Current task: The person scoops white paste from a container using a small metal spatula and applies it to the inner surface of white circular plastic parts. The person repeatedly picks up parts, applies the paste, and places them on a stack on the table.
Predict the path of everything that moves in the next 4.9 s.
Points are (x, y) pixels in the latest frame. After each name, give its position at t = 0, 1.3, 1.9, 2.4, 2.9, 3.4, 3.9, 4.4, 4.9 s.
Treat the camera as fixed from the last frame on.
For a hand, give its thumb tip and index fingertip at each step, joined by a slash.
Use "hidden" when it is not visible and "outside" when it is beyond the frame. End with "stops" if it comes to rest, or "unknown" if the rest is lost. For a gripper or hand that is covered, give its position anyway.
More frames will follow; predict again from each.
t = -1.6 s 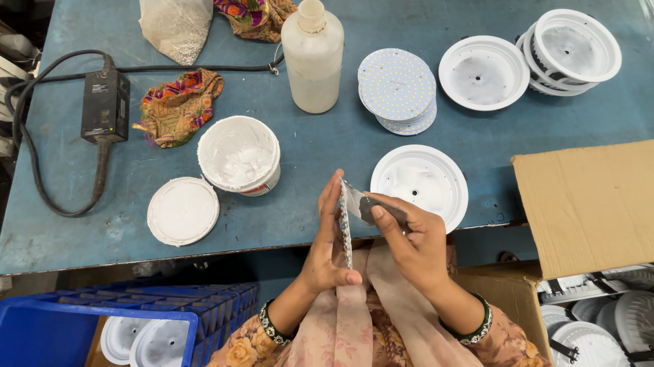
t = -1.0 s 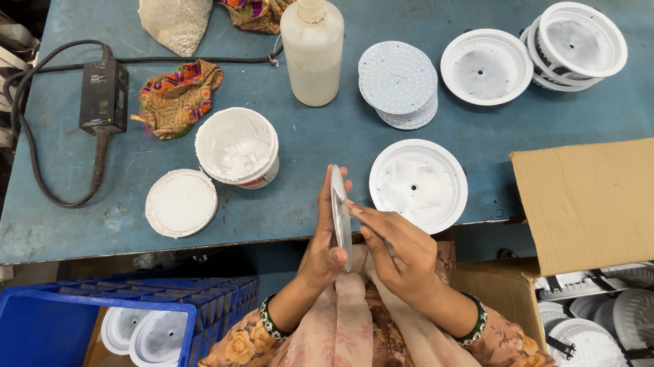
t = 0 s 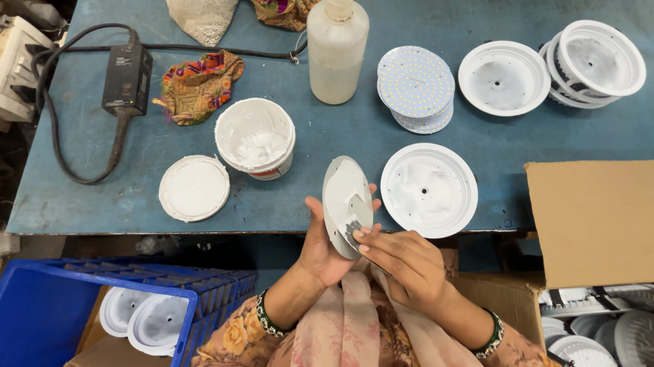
small metal spatula: (355, 230) (373, 216) (370, 226) (385, 189) (385, 183) (375, 221) (397, 183) (400, 197) (377, 230)
round LED board: (346, 207) (352, 201) (353, 194) (360, 192) (361, 188) (357, 171) (375, 188) (369, 182) (360, 174)
left hand: (305, 200)/(357, 180) (320, 197)/(357, 152) (324, 183)/(360, 145) (332, 178)/(370, 143) (339, 173)/(369, 140) (340, 160)/(353, 121) (356, 186)/(385, 135) (335, 168)/(381, 130) (330, 163)/(354, 125)
right hand: (374, 254)/(366, 242) (398, 235)/(387, 222) (397, 247)/(381, 232) (408, 211)/(399, 197) (405, 194)/(398, 181) (410, 232)/(399, 218) (417, 193)/(411, 180) (427, 210)/(419, 195) (409, 249)/(395, 235)

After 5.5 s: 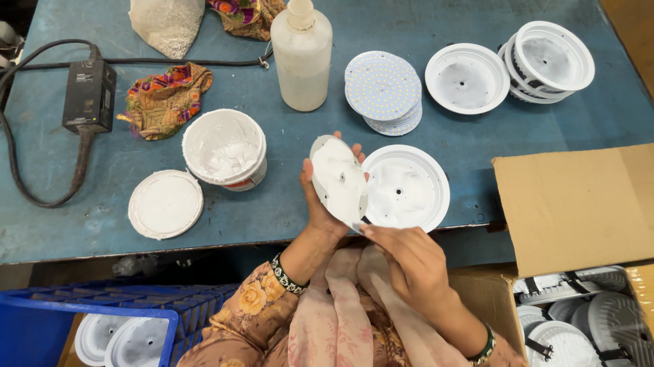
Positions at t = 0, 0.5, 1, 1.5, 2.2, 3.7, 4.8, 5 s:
small metal spatula: (362, 226) (498, 210) (478, 196) (491, 193) (563, 218) (426, 192) (395, 168) (296, 133)
round LED board: (339, 181) (410, 187) (401, 189) (422, 194) (391, 11) (358, 4) stops
white circular plastic housing: (403, 191) (403, 191) (401, 189) (422, 194) (392, 12) (358, 4) stops
white circular plastic housing: (466, 79) (466, 79) (466, 79) (466, 79) (466, 79) (397, 202) (391, 197) (389, 194)
left hand: (303, 160)/(338, 136) (435, 213)/(433, 148) (368, 180)/(358, 178) (387, 182)/(381, 179) (372, 20)/(377, 32) (373, 171)/(371, 166) (366, 175)/(367, 163) (364, 171)/(364, 160)
right hand: (390, 242)/(374, 226) (517, 222)/(516, 208) (497, 202)/(492, 198) (507, 197)/(506, 190) (578, 226)/(581, 216) (434, 191)/(429, 182) (400, 177)/(391, 161) (320, 141)/(307, 127)

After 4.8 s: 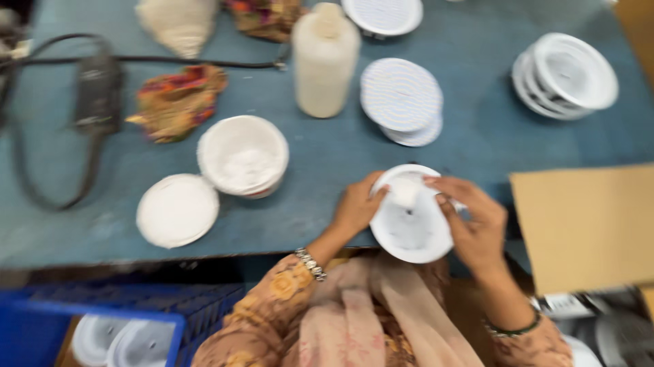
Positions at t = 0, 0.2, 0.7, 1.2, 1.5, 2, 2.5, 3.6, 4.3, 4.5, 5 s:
small metal spatula: (427, 188) (330, 149) (235, 146) (241, 138) (232, 129) (248, 142) (286, 145) (391, 111) (473, 114) (481, 122) (478, 140)
white circular plastic housing: (413, 213) (410, 210) (409, 215) (409, 209) (406, 209) (409, 215) (414, 214) (431, 218) stops
patterned orange cloth rag: (179, 102) (179, 102) (179, 102) (179, 102) (179, 102) (179, 102) (179, 102) (187, 100) (422, 213) (433, 224) (346, 229)
left hand: (386, 188)/(386, 175) (385, 184)/(384, 172) (385, 185)/(382, 181) (383, 181)/(383, 173) (380, 181)/(382, 167) (383, 181)/(380, 179) (384, 185)/(379, 183) (217, 99)/(217, 72) (436, 178)/(434, 160) (457, 195)/(456, 186) (386, 198)/(387, 196)
right hand: (431, 198)/(424, 181) (355, 160)/(342, 145) (258, 151)/(238, 150) (251, 140)/(243, 144) (238, 128)/(230, 126) (251, 136)/(243, 137) (294, 129)/(289, 131) (413, 114)/(408, 100) (484, 137)/(491, 113) (493, 147)/(498, 124) (496, 160)/(497, 139)

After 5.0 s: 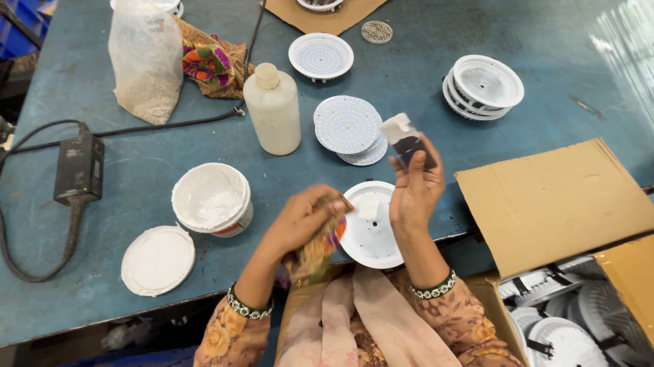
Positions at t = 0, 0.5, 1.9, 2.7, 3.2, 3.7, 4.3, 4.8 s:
small metal spatula: (407, 141) (430, 206) (385, 214) (382, 211) (387, 227) (383, 235) (369, 217) (373, 236)
patterned orange cloth rag: (317, 242) (280, 184) stops
left hand: (341, 204)/(344, 203) (352, 195)/(346, 185) (347, 202)/(351, 194) (344, 200)/(347, 192) stops
right hand: (423, 154)/(423, 137) (438, 209)/(435, 196) (404, 230)/(390, 215) (400, 222)/(386, 209) (402, 237)/(387, 223) (402, 251)/(385, 234) (390, 227)/(373, 215) (392, 249)/(375, 234)

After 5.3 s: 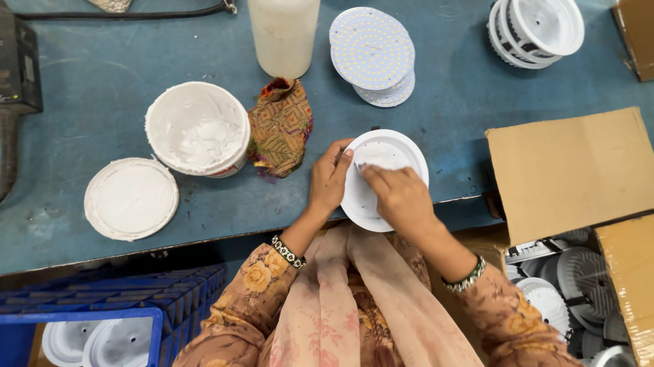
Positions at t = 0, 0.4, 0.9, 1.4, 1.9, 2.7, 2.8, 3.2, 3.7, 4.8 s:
small metal spatula: (363, 168) (372, 154) (374, 177) (359, 198) (365, 162) (429, 159) (432, 164) (407, 167) (395, 174) (387, 156)
white circular plastic housing: (381, 180) (380, 178) (380, 179) (381, 178) (379, 178) (377, 162) (377, 171) (378, 175) (374, 174) (374, 168)
left hand: (349, 150)/(354, 144) (347, 148)/(354, 143) (346, 146)/(352, 141) (345, 146)/(351, 141) (344, 147)/(350, 142) (341, 182)/(335, 176) (333, 189)/(325, 186) (354, 144)/(349, 138) (341, 150)/(341, 139) (339, 145)/(339, 135)
right hand: (380, 188)/(363, 169) (392, 169)/(373, 157) (397, 180)/(379, 167) (379, 219)/(359, 203) (390, 173)/(367, 160) (436, 167)/(432, 155) (432, 166)/(428, 156) (424, 179)/(414, 166) (406, 199)/(392, 183) (409, 172)/(393, 157)

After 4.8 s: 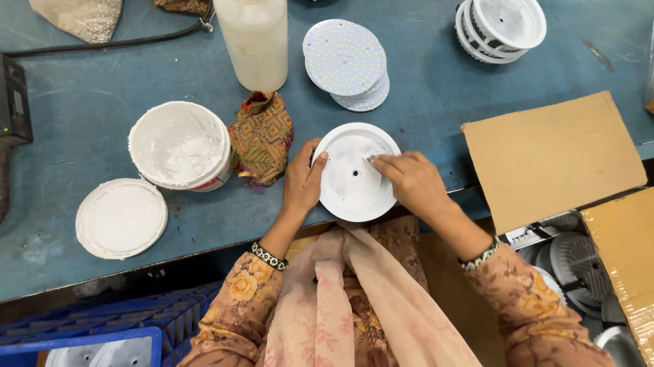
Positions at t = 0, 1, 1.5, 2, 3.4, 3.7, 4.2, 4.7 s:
small metal spatula: (371, 160) (372, 185) (410, 155) (414, 158) (393, 195) (368, 176) (371, 186) (376, 216)
white circular plastic housing: (358, 172) (359, 170) (373, 163) stops
round LED board: (344, 57) (344, 57) (340, 53) (342, 48) (322, 147) (352, 169) (359, 176) (351, 167)
left hand: (324, 153)/(323, 144) (320, 147)/(318, 138) (363, 78)/(336, 28) (369, 69)/(343, 1) (312, 165)/(292, 100) (330, 190)/(334, 112) (355, 216)/(334, 117) (350, 193)/(317, 116)
right hand: (394, 173)/(376, 161) (393, 197)/(378, 183) (417, 153)/(411, 147) (427, 156)/(417, 151) (405, 213)/(398, 193) (395, 193)/(387, 176) (402, 199)/(393, 184) (400, 227)/(393, 217)

